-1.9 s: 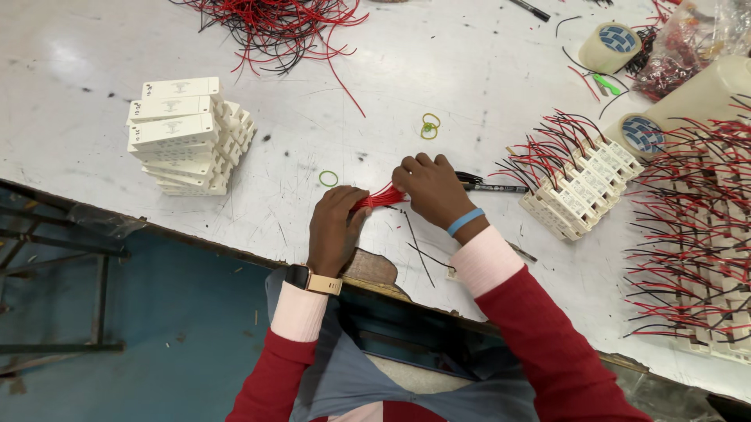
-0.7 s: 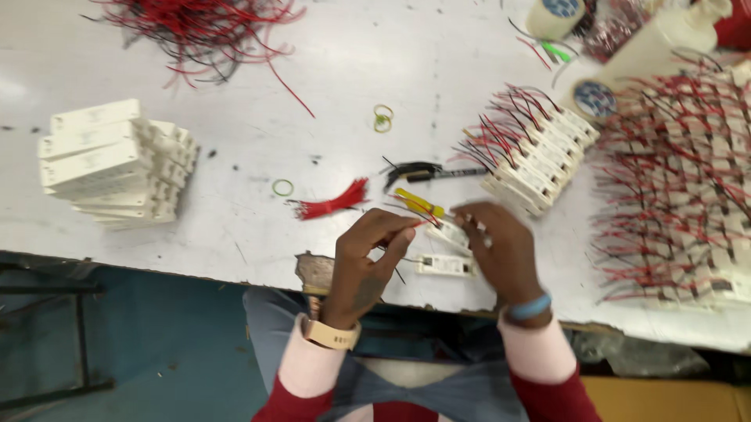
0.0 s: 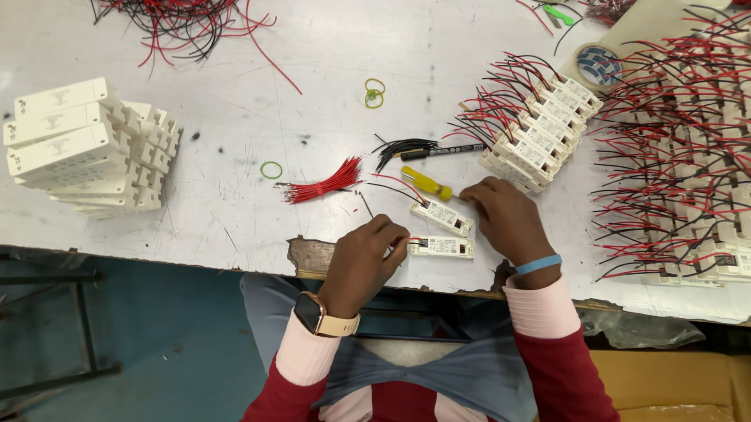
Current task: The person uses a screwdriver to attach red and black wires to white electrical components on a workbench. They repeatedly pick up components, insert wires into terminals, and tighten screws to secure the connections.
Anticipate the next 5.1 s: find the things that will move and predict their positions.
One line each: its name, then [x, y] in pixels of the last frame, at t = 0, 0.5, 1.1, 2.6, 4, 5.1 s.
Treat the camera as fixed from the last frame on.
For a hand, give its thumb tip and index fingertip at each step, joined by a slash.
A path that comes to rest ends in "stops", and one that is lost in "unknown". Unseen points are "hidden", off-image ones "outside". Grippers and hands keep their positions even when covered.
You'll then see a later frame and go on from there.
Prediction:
yellow-handled screwdriver: [440, 190] [486, 168] [466, 213] [524, 182] [476, 204] [476, 204]
white electrical component: [444, 216] [444, 216] [444, 216] [444, 216] [442, 215] [585, 90]
white electrical component: [444, 246] [444, 246] [444, 246] [442, 258] [436, 233] [571, 100]
short red wire: [410, 239] [412, 242] [414, 243] [409, 238] [391, 210] hidden
left hand: [405, 243]/[404, 239] [407, 244]/[403, 244] [409, 246]/[403, 245] [417, 242]/[412, 240] [335, 211]/[344, 217] [358, 207]/[353, 224]
right hand: [469, 201]/[461, 194] [486, 193]/[485, 185] [454, 226]/[448, 219] [513, 215]/[514, 204] [425, 248]/[440, 229] [559, 102]/[572, 86]

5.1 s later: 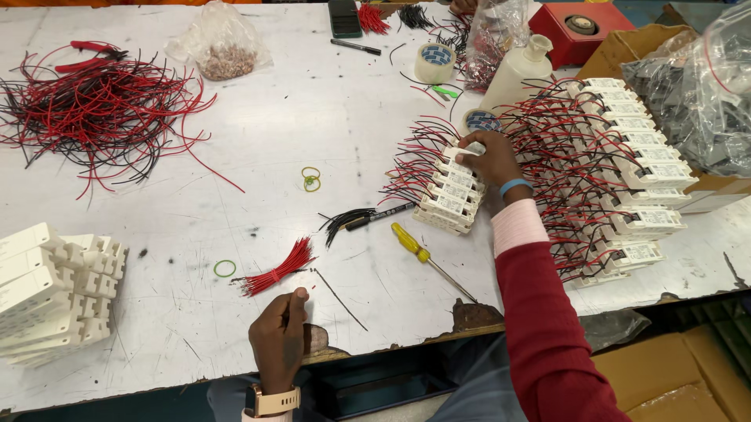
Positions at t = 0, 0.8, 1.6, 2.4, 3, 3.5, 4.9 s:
white electrical component: [472, 149] [466, 146] [460, 160] hidden hidden hidden hidden
white electrical component: hidden hidden hidden outside [209, 306] [352, 286] [375, 277]
white electrical component: hidden hidden hidden outside [222, 336] [363, 303] [382, 294]
white electrical component: hidden hidden hidden [15, 282] [228, 370] [371, 322] [393, 340]
left hand: [303, 292]/[303, 310] [302, 293]/[299, 301] [281, 305]/[281, 296] outside [244, 401]/[170, 292] [390, 345]/[338, 274] [375, 314]/[366, 282]
right hand: [457, 161]/[463, 147] [456, 155]/[463, 148] [414, 272]/[414, 256] [406, 297]/[403, 283] [405, 302]/[402, 287] [406, 301]/[402, 286] [391, 318]/[393, 302]

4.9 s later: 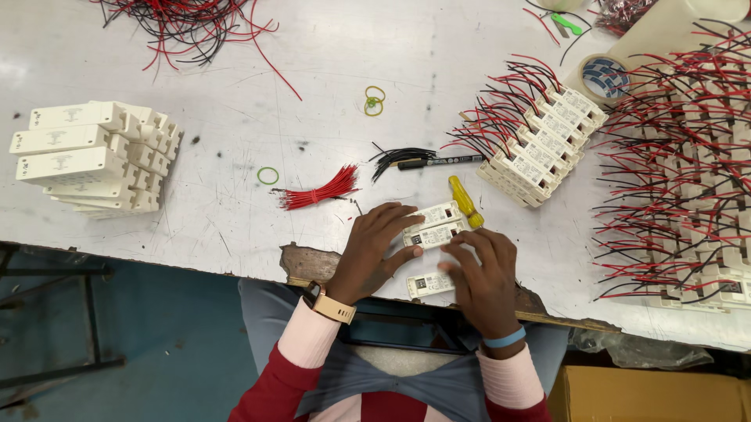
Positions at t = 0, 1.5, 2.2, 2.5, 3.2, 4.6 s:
yellow-handled screwdriver: [473, 216] [473, 216] [473, 216] [474, 219] [461, 178] [434, 190]
white electrical component: [432, 216] [439, 220] [401, 221] stops
white electrical component: [434, 236] [436, 242] [412, 242] stops
white electrical component: [433, 284] [440, 265] [433, 268] stops
short black wire: hidden [423, 139] [370, 219] [360, 217] [362, 212] [363, 198]
left hand: [422, 253]/[421, 219] [409, 144]/[405, 143] [387, 221]/[385, 212] [386, 220]/[385, 217] [387, 221]/[380, 223] [389, 222]/[384, 214]
right hand: [438, 263]/[445, 247] [419, 285]/[432, 250] [456, 221]/[460, 212] [476, 227]/[481, 211] [460, 138]/[457, 177] [405, 168]/[419, 193]

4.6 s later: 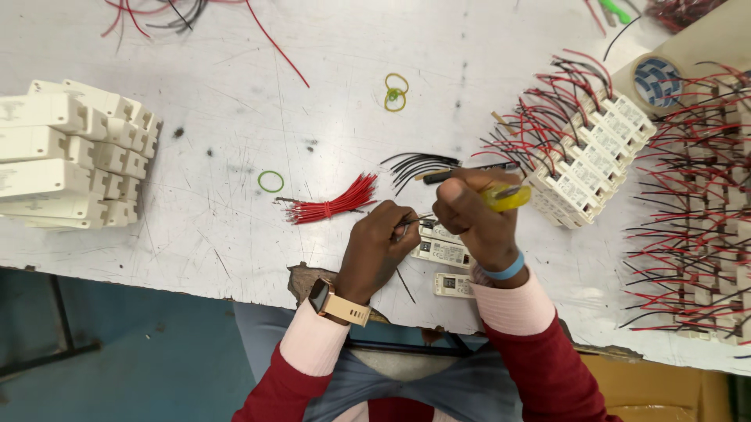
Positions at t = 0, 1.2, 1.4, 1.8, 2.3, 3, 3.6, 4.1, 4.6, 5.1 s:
yellow-handled screwdriver: [481, 205] [552, 254] [527, 245] [510, 248] [500, 248] [481, 252] [566, 299] [553, 287] [543, 282] [515, 284]
short black wire: [406, 223] [380, 248] stops
short black wire: hidden [337, 275] [320, 301] [400, 271] [398, 268] [405, 267] [385, 274] stops
short black wire: hidden hidden hidden hidden hidden hidden [333, 313] [432, 281] [430, 279] [443, 278]
left hand: [418, 229]/[412, 219] [347, 276]/[345, 264] [332, 298]/[332, 288] [412, 271]/[405, 260] [411, 266]/[405, 260] [413, 268]/[410, 264] [354, 307]/[347, 295] [437, 283]/[430, 282] [435, 285]/[430, 282] [441, 286]/[435, 284]
right hand: [454, 183]/[466, 212] [543, 230]/[526, 259] [514, 225]/[508, 257] [496, 226]/[494, 259] [483, 227]/[489, 258] [447, 245]/[479, 266] [573, 282]/[551, 306] [544, 264]/[542, 296] [528, 259]/[534, 292] [473, 281]/[515, 298]

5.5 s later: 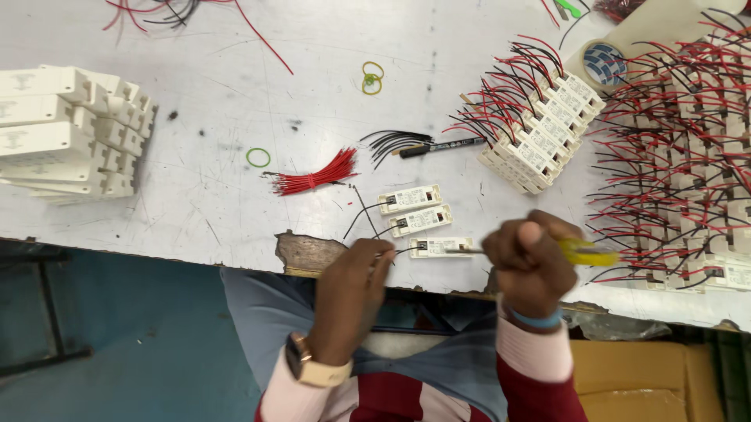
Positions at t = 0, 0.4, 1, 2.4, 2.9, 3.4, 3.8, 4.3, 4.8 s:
yellow-handled screwdriver: [546, 252] [482, 283] [473, 275] [382, 155] [449, 184] [472, 196] [456, 169] [429, 160] [421, 157]
white electrical component: [442, 247] [447, 256] [431, 242] [408, 239] stops
short black wire: [399, 252] [365, 258] stops
short red wire: hidden hidden hidden hidden [387, 163] [357, 180] [370, 195] stops
left hand: [392, 255]/[388, 250] [314, 217]/[309, 211] [375, 169]/[378, 156] [316, 192]/[310, 171] [322, 187]/[307, 164] [352, 186]/[361, 174] [371, 206]/[366, 202] [373, 206]/[364, 206] [377, 202]/[368, 204]
right hand: [520, 232]/[536, 263] [459, 279]/[451, 256] [436, 259]/[437, 243] [365, 165]/[366, 159] [419, 187]/[431, 181] [434, 198]/[435, 190] [467, 125]/[437, 166] [424, 122]/[411, 163] [405, 126]/[401, 166]

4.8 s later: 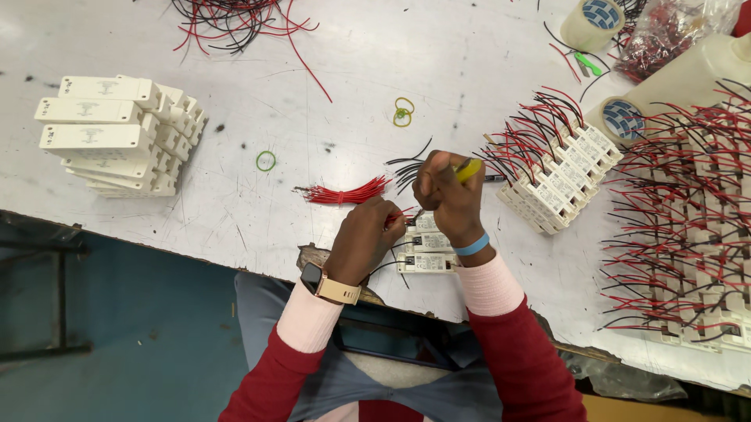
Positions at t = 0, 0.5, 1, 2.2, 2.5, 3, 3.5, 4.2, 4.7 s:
yellow-handled screwdriver: [453, 183] [459, 184] [482, 181] [471, 205] [470, 202] [475, 204] [480, 206] [476, 227] [479, 221]
left hand: [404, 222]/[395, 223] [408, 216]/[402, 216] [405, 218]/[400, 214] [412, 239]/[400, 240] [413, 236]/[401, 239] [414, 235]/[405, 238] [409, 234]/[405, 229] [407, 258]/[403, 256] [404, 255]/[399, 254]
right hand: [441, 154]/[432, 189] [449, 157]/[437, 184] [489, 150]/[461, 188] [472, 184]/[444, 214] [466, 185]/[442, 214] [477, 184]/[454, 213] [485, 183]/[458, 212] [486, 206]/[455, 234] [485, 202]/[454, 233]

